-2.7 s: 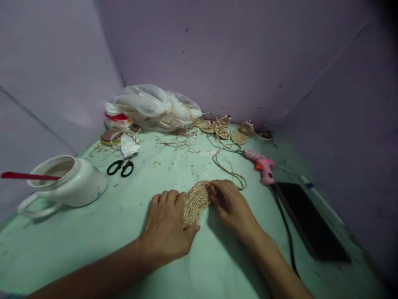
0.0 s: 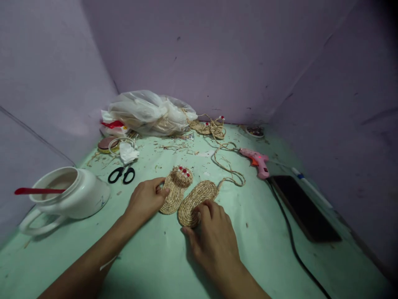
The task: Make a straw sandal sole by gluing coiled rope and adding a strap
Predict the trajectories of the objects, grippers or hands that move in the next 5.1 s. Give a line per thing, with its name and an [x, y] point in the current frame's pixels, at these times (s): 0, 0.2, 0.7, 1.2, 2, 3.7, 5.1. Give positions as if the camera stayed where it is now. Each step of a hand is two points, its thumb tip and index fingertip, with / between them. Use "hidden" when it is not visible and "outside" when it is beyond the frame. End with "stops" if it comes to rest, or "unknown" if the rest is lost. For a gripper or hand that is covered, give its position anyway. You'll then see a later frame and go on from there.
straw sandal with decorated strap: [175, 189] [176, 191] [175, 191] [175, 189] [166, 176] [241, 136] [241, 136]
left hand: [168, 189]/[169, 187] [168, 190]/[168, 189] [167, 189]/[165, 190] [165, 187]/[164, 191] [160, 179]/[157, 181] [242, 132]/[238, 132] [193, 205]/[193, 187]
right hand: [188, 229]/[193, 217] [204, 224]/[200, 221] [211, 221]/[207, 222] [213, 221]/[209, 222] [216, 219]/[211, 220] [238, 225]/[232, 228] [219, 198]/[211, 193]

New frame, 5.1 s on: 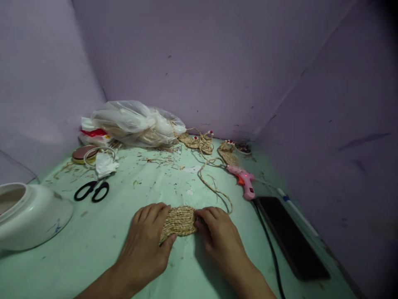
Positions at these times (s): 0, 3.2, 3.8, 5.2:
coiled straw rope sole: [175, 223] [174, 224] [169, 227] [169, 227]
left hand: [170, 230]/[172, 208] [167, 229]/[170, 207] [140, 216]/[150, 198] [170, 237]/[173, 222]
right hand: [200, 222]/[192, 216] [231, 137]/[231, 134] [188, 231]/[183, 218] [179, 240]/[173, 227]

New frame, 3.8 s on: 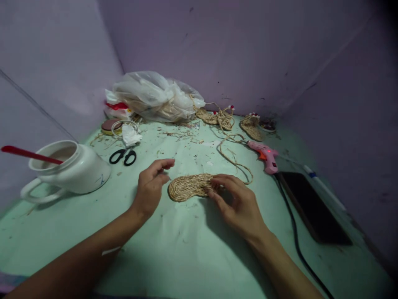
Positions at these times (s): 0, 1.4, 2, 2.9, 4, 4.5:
left hand: [167, 175]/[174, 163] [192, 196]/[194, 185] [191, 195]/[191, 185] [191, 193]/[194, 188] [191, 193]/[193, 189] [191, 191]/[192, 193]
right hand: [211, 190]/[205, 181] [201, 199]/[196, 188] [202, 196]/[192, 180] [199, 192]/[192, 181] [199, 193]/[194, 189] [198, 191]/[194, 192]

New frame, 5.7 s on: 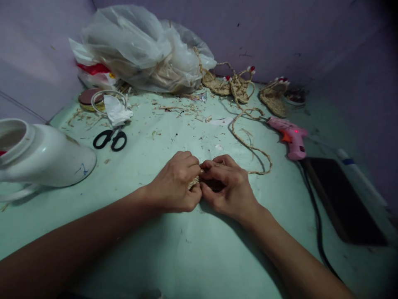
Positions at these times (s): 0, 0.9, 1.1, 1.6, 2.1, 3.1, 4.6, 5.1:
coiled straw rope sole: [196, 180] [201, 183] [200, 182] [200, 191] [207, 183] [204, 182] [213, 177] [206, 177]
left hand: [195, 184]/[198, 186] [172, 159]/[174, 151] [185, 181]/[183, 163] [185, 179]/[181, 177] [206, 192]/[202, 169] [196, 191]/[201, 177] [203, 181]/[196, 163] [202, 180]/[197, 173]
right hand: [204, 185]/[201, 187] [259, 175]/[244, 167] [243, 178]/[236, 169] [244, 178]/[229, 157] [245, 181]/[227, 161] [260, 174]/[250, 167] [235, 173]/[234, 148] [230, 200]/[232, 175]

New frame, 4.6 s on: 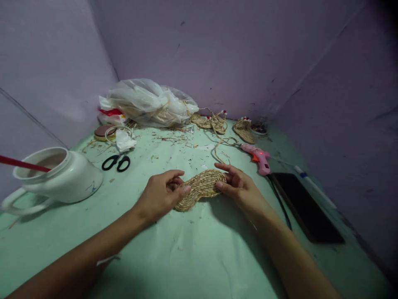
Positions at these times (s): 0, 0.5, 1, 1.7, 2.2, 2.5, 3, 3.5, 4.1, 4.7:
left hand: [191, 189]/[187, 178] [190, 189]/[187, 185] [193, 194]/[189, 187] [193, 194]/[190, 188] [195, 195]/[192, 189] [195, 195]/[192, 189] [195, 194]/[192, 189] [196, 195]/[194, 189] stops
right hand: [213, 182]/[214, 165] [211, 202]/[214, 186] [197, 208]/[200, 193] [196, 208]/[201, 190] [196, 206]/[200, 191] [197, 205]/[202, 191] [196, 204]/[202, 190] [196, 203]/[202, 189] [196, 201]/[202, 186] [196, 200]/[202, 184]

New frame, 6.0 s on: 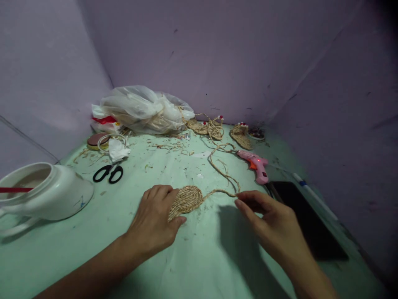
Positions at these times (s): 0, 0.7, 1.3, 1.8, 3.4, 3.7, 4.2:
coiled straw rope sole: [179, 203] [175, 203] [175, 203] [175, 203] [175, 187] [175, 185] [188, 203]
pink hot glue gun: [257, 164] [257, 164] [257, 164] [257, 164] [251, 163] [260, 150] [228, 178]
left hand: [181, 214]/[181, 195] [209, 202]/[218, 204] [207, 205]/[208, 208] [147, 177]/[150, 158] [172, 195]/[171, 176] [170, 194]/[168, 175] [182, 213]/[185, 188]
right hand: [237, 202]/[236, 199] [232, 197]/[242, 181] [221, 208]/[227, 188] [239, 191]/[245, 181] [254, 174]/[258, 172] [247, 166]/[250, 167] [206, 197]/[217, 203]

